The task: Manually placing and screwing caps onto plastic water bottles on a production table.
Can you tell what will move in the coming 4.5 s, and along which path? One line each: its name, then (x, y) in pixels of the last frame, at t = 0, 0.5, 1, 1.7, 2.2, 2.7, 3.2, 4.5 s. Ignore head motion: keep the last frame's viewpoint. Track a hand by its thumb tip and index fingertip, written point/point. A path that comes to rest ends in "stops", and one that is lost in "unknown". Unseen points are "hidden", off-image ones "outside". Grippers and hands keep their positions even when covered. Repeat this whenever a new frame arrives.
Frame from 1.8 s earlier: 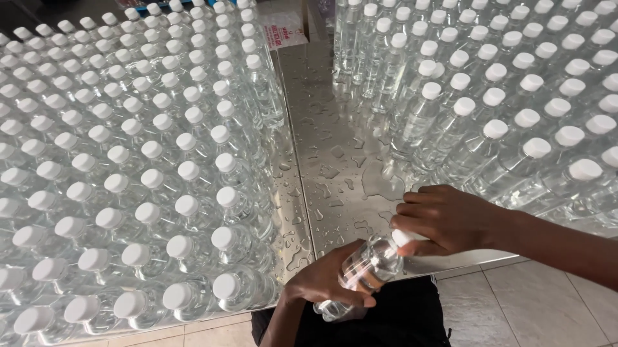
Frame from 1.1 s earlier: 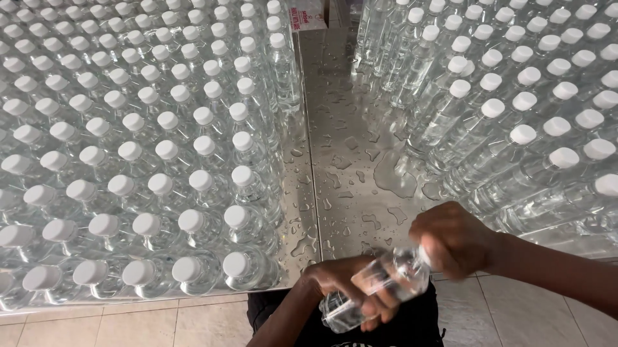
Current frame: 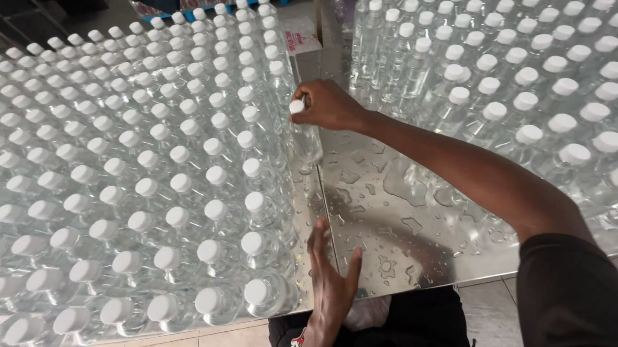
clear water bottle with white cap: (305, 138) (288, 122) (287, 120) (287, 120) (288, 118) (288, 123) stops
clear water bottle with white cap: (441, 123) (441, 123) (441, 123) (441, 123) (441, 123) (441, 123) (438, 137) (395, 240)
left hand: (359, 250)/(320, 222) (361, 257)/(336, 229) (366, 260)/(342, 231) (362, 266)/(357, 243) (363, 262)/(356, 238) (362, 263)/(356, 241) (372, 268)/(360, 239) (406, 229)/(408, 224)
right hand: (289, 122)/(294, 108) (271, 100)/(275, 86) (291, 88)/(294, 71) (317, 146)/(322, 109) (292, 147)/(302, 103) (334, 138)/(331, 114) (434, 101)/(458, 97) (440, 206)/(434, 189)

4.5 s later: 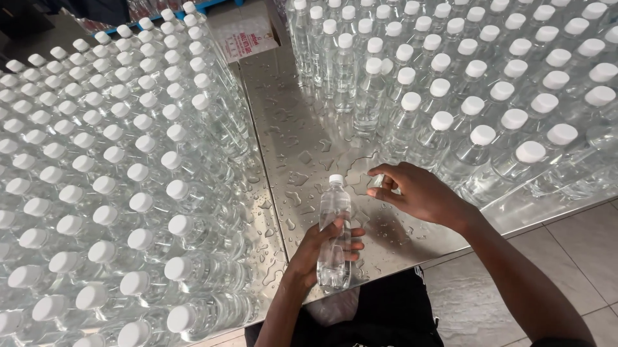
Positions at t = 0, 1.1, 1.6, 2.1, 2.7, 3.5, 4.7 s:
clear water bottle with white cap: (334, 234) (337, 251) (330, 264) (334, 288) (333, 281) (301, 209) (227, 150)
left hand: (341, 222)/(350, 215) (355, 275)/(347, 231) (344, 290)/(347, 244) (334, 312)/(361, 276) (344, 299)/(355, 251) (319, 220)/(280, 191) (296, 267)/(277, 245)
right hand: (372, 194)/(370, 178) (357, 210)/(395, 214) (372, 237)/(373, 222) (375, 262)/(369, 237) (357, 215)/(382, 228) (306, 182)/(312, 181) (207, 136)/(207, 114)

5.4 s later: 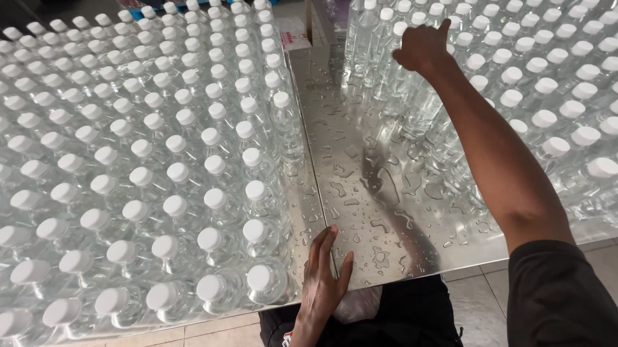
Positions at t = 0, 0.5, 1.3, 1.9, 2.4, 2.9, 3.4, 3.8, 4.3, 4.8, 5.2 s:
clear water bottle with white cap: (401, 82) (375, 186) (385, 230) (385, 226) (391, 237) (396, 240) (391, 256) (392, 267) (410, 309) (392, 240) (383, 207)
left hand: (350, 255)/(335, 229) (393, 229)/(347, 180) (402, 212)/(402, 218) (404, 211)/(403, 215) (411, 256)/(407, 222) (412, 261)/(401, 219) (418, 277)/(409, 239) (411, 290)/(416, 249) (397, 327)/(427, 315) (399, 257)/(389, 220) (385, 227)/(367, 187)
right hand: (393, 52)/(412, 59) (381, 155)/(379, 143) (447, 203)/(438, 192) (440, 201)/(432, 194) (437, 206)/(419, 188) (428, 205)/(461, 218) (435, 230)/(436, 224) (437, 247)/(425, 221) (485, 302)/(471, 277) (419, 199)/(424, 219) (397, 169)/(395, 180)

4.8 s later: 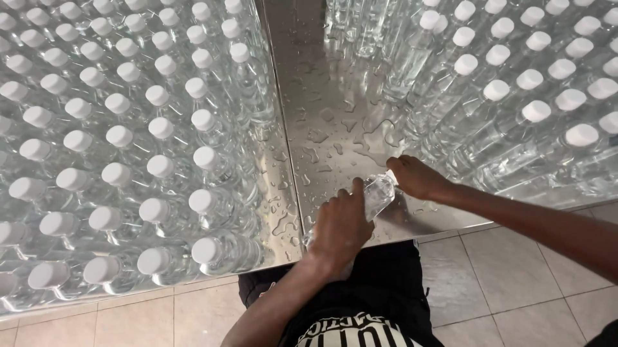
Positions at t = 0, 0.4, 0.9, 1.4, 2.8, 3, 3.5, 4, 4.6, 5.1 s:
clear water bottle with white cap: (362, 207) (351, 173) (267, 133) (248, 118) (256, 115) stops
clear water bottle with white cap: (372, 25) (372, 25) (372, 25) (372, 25) (341, 102) (355, 178) (355, 186) (357, 186) (360, 191) (357, 219)
left hand: (365, 225)/(357, 187) (352, 194)/(334, 152) (315, 213)/(283, 192) (305, 220)/(291, 199) (331, 206)/(299, 167) (379, 204)/(342, 147) (370, 172)/(375, 180) (374, 173)/(375, 179) (381, 207)/(373, 180) (374, 245)/(377, 208)
right hand: (392, 165)/(397, 186) (365, 133)/(365, 145) (247, 113)/(253, 96) (229, 97)/(233, 84) (341, 68)/(356, 60) (349, 135)/(351, 125) (410, 154)/(407, 138) (418, 170)/(413, 166) (415, 161)/(409, 135) (397, 191)/(405, 182)

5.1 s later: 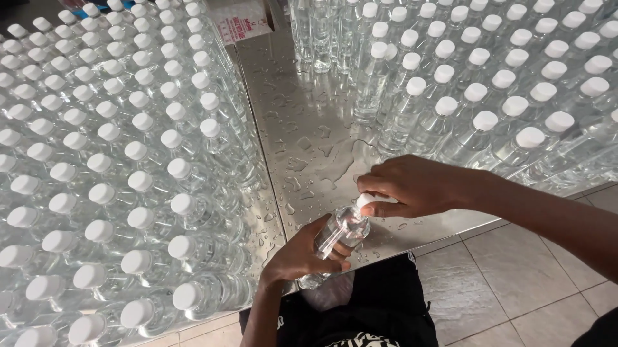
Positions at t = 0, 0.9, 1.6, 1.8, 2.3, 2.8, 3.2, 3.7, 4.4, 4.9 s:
clear water bottle with white cap: (336, 241) (336, 247) (345, 265) (357, 242) (333, 208) (235, 194) (229, 187) (237, 183) stops
clear water bottle with white cap: (400, 121) (400, 121) (400, 121) (400, 121) (400, 121) (400, 121) (400, 121) (400, 121) (400, 121) (386, 139)
left hand: (350, 265)/(351, 227) (350, 274)/(354, 235) (354, 294)/(376, 252) (366, 262)/(359, 226) (340, 222)/(322, 190) (299, 246)/(272, 227) (294, 245)/(276, 223) (280, 215)/(259, 195) (283, 215)/(266, 195) (320, 222)/(304, 194)
right hand: (366, 210)/(374, 199) (374, 220)/(392, 214) (390, 214)/(398, 229) (386, 188)/(410, 204) (348, 171)/(359, 187) (219, 175)/(223, 158) (216, 173)/(214, 150) (308, 190)/(302, 174) (394, 106)/(399, 105) (376, 115)/(387, 98)

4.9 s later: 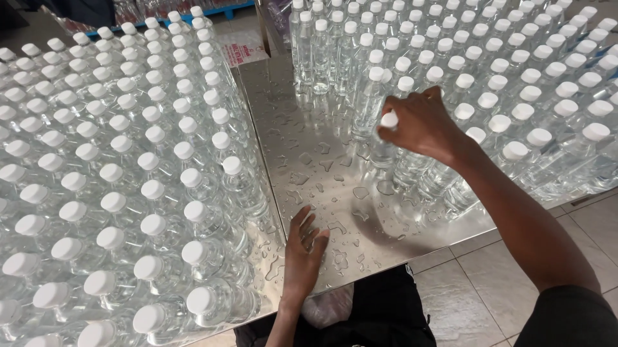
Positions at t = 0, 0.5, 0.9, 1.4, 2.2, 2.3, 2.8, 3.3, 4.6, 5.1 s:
clear water bottle with white cap: (385, 154) (361, 217) (346, 226) (348, 231) (339, 246) (340, 247) (344, 250) (350, 265) (331, 218) (249, 229)
left hand: (326, 232)/(309, 206) (381, 233)/(364, 197) (355, 212)/(359, 217) (356, 239)/(356, 220) (353, 266)/(358, 229) (352, 271)/(360, 229) (359, 273)/(358, 236) (353, 285)/(372, 252) (344, 236)/(310, 199) (298, 267)/(276, 245)
right hand: (376, 132)/(385, 117) (359, 176)/(355, 165) (372, 174)/(368, 157) (372, 180)/(358, 172) (383, 213)/(362, 196) (380, 215)/(372, 205) (377, 215)/(365, 205) (388, 228)/(383, 216) (345, 188)/(339, 185) (233, 216)/(236, 199)

